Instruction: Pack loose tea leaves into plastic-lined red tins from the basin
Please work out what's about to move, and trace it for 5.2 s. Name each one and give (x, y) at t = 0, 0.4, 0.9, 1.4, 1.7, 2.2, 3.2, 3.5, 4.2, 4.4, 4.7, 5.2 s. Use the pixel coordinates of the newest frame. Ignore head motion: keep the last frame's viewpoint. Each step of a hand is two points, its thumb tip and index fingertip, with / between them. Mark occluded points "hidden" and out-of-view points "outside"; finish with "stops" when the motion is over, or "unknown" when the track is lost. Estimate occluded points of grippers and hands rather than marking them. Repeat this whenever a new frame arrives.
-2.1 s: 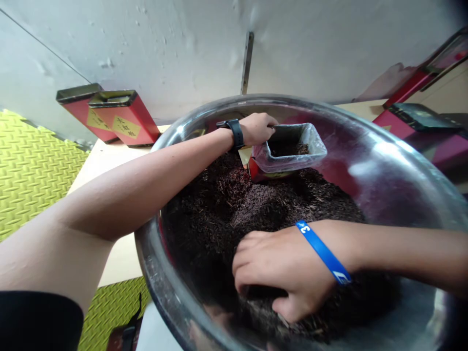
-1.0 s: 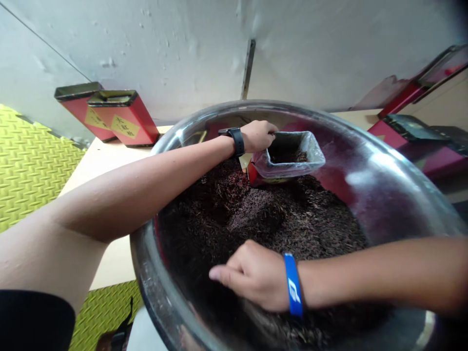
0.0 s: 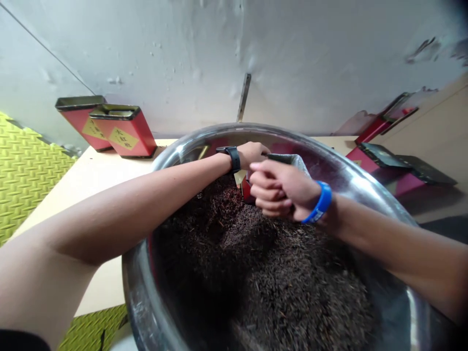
plastic-lined red tin: (287, 162) (274, 181) stops
handful of dark tea leaves: (282, 200) (295, 154) (291, 156) (294, 146) (291, 150) hidden hidden hidden hidden hidden hidden hidden
right hand: (251, 169)/(277, 185) (293, 128)/(296, 147) (287, 147)/(287, 138) (289, 134)/(285, 134) (289, 129)/(283, 133) (288, 133)/(279, 138) outside/(236, 327) outside/(244, 330) (227, 334)/(232, 329) (219, 332)/(238, 337) (212, 269)/(242, 282) (289, 121)/(291, 148)

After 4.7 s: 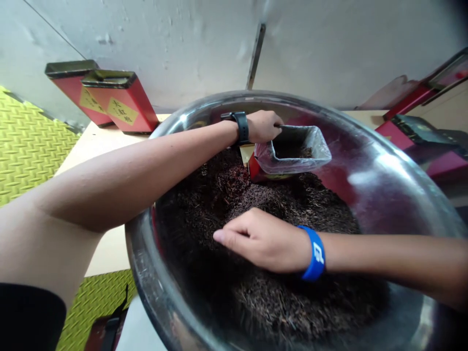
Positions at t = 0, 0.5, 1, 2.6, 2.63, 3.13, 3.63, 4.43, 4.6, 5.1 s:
right hand: (216, 242)/(248, 255) (317, 68)/(314, 110) (319, 81)/(307, 100) (241, 282)/(231, 281) (240, 282)/(232, 281) (246, 268)/(228, 284) (250, 268)/(225, 275) (216, 282)/(239, 295) (215, 244)/(247, 264) (287, 112)/(286, 130)

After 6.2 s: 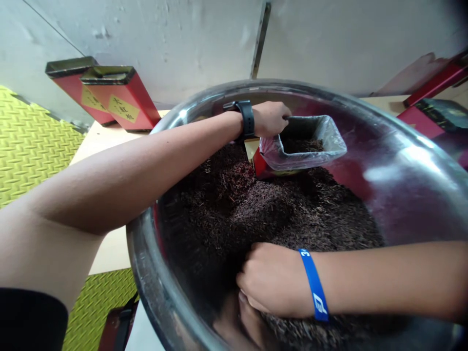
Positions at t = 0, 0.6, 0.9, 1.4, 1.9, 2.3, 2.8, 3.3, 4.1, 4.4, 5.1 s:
plastic-lined red tin: (301, 145) (304, 137) (289, 150) (300, 145) stops
right hand: (242, 295)/(254, 290) (246, 180)/(277, 196) (293, 122)/(299, 130) (224, 281)/(197, 251) (238, 227)/(229, 218) (235, 233)/(232, 238) (227, 254)/(232, 256) (226, 266)/(235, 300) (222, 256)/(206, 240) (236, 283)/(226, 269) (237, 299)/(262, 305)

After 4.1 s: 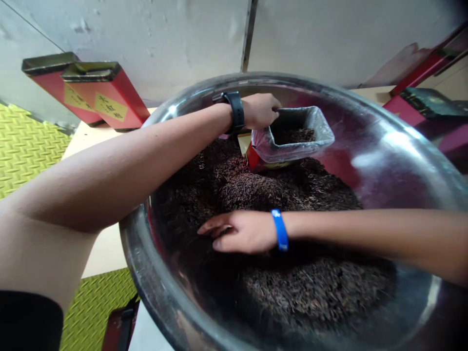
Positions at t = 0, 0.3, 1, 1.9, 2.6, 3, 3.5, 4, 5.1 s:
right hand: (219, 248)/(203, 234) (234, 273)/(224, 262) (235, 287)/(259, 292) (328, 325)/(256, 281) (286, 298)/(274, 288) (244, 303)/(254, 292) (223, 225)/(247, 239) (298, 94)/(281, 100) (239, 256)/(234, 249)

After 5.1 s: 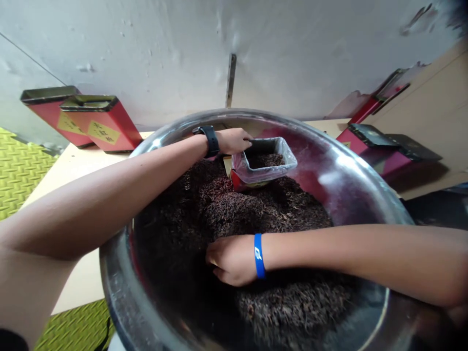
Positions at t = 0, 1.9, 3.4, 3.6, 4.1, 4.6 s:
right hand: (219, 277)/(215, 270) (262, 159)/(248, 168) (273, 148)/(254, 153) (273, 149)/(260, 156) (230, 238)/(213, 238) (223, 283)/(205, 277)

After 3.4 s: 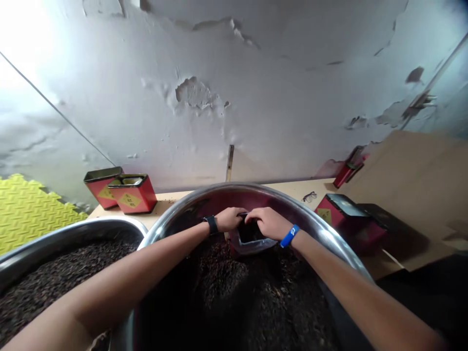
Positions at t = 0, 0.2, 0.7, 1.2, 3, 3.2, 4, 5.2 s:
left hand: (243, 217)/(251, 215) (243, 217)/(251, 215) (244, 219)/(248, 218) (246, 220)/(244, 218) (243, 221)/(242, 223) unknown
right hand: (259, 225)/(245, 227) (258, 227)/(249, 230) (222, 319)/(207, 318) outside (245, 231)/(248, 226) (228, 247)/(226, 244) outside (237, 211)/(245, 228)

